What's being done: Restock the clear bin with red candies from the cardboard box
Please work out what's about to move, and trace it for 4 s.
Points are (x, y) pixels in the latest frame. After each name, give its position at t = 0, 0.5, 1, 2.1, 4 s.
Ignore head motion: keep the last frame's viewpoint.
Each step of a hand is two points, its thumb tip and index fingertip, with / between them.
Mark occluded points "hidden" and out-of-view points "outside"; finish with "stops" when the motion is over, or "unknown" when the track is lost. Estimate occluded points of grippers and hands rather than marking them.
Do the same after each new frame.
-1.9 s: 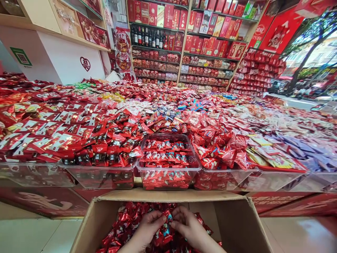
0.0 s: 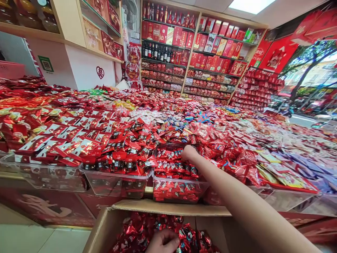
red wrapped candy: hidden hidden (179, 243) (185, 227) hidden
left hand: (180, 238)/(179, 243) (179, 237)/(178, 242) (178, 230)/(178, 234) (182, 235)/(180, 244) (181, 250)/(182, 248)
right hand: (183, 158)/(183, 158) (184, 156)/(182, 154) outside/(178, 247) (188, 228)/(186, 228) unknown

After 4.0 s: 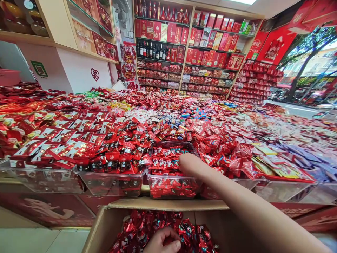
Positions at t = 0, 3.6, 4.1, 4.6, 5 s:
red wrapped candy: hidden hidden hidden (167, 239) (173, 228)

